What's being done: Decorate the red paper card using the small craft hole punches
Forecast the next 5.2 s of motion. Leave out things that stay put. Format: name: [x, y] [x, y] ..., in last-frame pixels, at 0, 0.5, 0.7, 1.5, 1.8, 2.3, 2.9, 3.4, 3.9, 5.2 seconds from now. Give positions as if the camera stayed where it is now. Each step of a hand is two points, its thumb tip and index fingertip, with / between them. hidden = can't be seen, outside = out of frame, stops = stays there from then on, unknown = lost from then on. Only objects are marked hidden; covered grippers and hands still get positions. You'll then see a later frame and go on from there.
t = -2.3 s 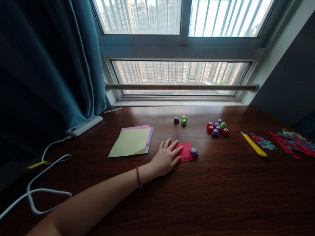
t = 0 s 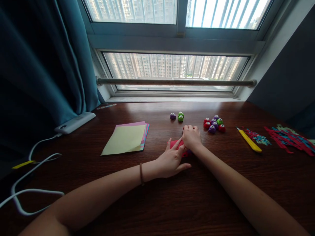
purple craft hole punch: [190, 150] [190, 150] [190, 150] [190, 146] [203, 135] [213, 131] stops
left hand: [192, 166]/[190, 146] [191, 166]/[191, 145] [191, 167]/[192, 144] [183, 155]/[186, 141] stops
right hand: [184, 132]/[185, 130] [184, 131]/[184, 131] [184, 129]/[183, 130] [193, 151]/[189, 145] [204, 138]/[202, 134] [213, 133]/[215, 129] [196, 153]/[189, 153] [194, 151]/[193, 152] [193, 151]/[194, 152] [259, 113]/[257, 114]

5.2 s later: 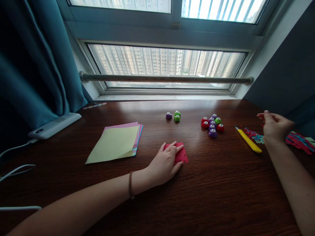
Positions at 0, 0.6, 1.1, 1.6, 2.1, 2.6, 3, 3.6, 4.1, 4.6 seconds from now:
green craft hole punch: [177, 118] [177, 118] [179, 118] [196, 141] [195, 144] [194, 146] [194, 147] [192, 149] stops
left hand: [182, 163]/[184, 146] [177, 158]/[184, 147] [177, 159]/[182, 144] [180, 159]/[177, 142] [179, 157]/[177, 143] [180, 157]/[177, 143] [180, 158]/[178, 143] [181, 161]/[179, 142] [183, 162]/[181, 143] [183, 162]/[182, 143]
right hand: [260, 112]/[257, 113] [184, 122]/[177, 118] [180, 120]/[178, 119] [195, 146]/[195, 138] [196, 148]/[193, 140] [194, 151]/[194, 145] [194, 152]/[193, 145] [193, 154]/[192, 148] [193, 153]/[191, 148] [192, 154]/[192, 143]

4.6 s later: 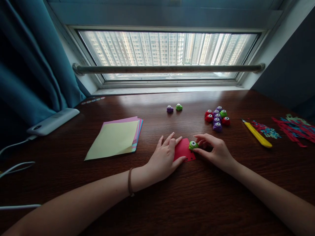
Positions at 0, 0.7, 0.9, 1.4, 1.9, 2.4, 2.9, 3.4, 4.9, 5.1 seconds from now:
left hand: [185, 158]/[184, 138] [186, 157]/[185, 139] [186, 157]/[185, 139] [185, 157]/[183, 134] [188, 164]/[191, 139] [189, 166]/[193, 143] stops
right hand: [195, 150]/[194, 138] [196, 149]/[193, 139] [196, 149]/[193, 139] [196, 149]/[193, 139] [198, 146]/[194, 138] [186, 119]/[185, 111] [182, 126]/[183, 120] [183, 126]/[184, 122] [183, 126]/[183, 124] [183, 126]/[182, 125]

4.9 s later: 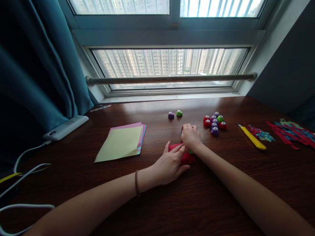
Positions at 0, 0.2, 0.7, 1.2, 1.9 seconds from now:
green craft hole punch: [191, 151] [192, 151] [193, 150] [195, 148] [209, 129]
left hand: [188, 167]/[190, 147] [188, 167]/[190, 146] [189, 167]/[193, 145] [183, 162]/[192, 143] [181, 162]/[190, 143]
right hand: [184, 130]/[183, 129] [183, 130]/[183, 129] [190, 135]/[188, 132] [197, 150]/[192, 134] [210, 132]/[210, 127]

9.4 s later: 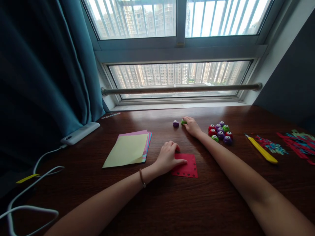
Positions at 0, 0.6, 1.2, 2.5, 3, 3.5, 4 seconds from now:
red paper card: [185, 165] [182, 164] [178, 158] [179, 160] [180, 161] [182, 168] [183, 168]
green craft hole punch: [184, 122] [194, 137] [196, 145] [193, 150] [191, 153] [190, 157] [190, 157]
left hand: [187, 162]/[179, 152] [186, 161]/[180, 154] [182, 151]/[177, 150] [182, 153]/[176, 151] [182, 154]/[177, 152] [186, 161]/[179, 153] [185, 161]/[181, 150]
right hand: [185, 124]/[182, 118] [195, 139]/[195, 135] [197, 149]/[198, 143] [195, 154]/[195, 150] [196, 156]/[192, 150] [193, 159]/[189, 153] [192, 159]/[188, 152]

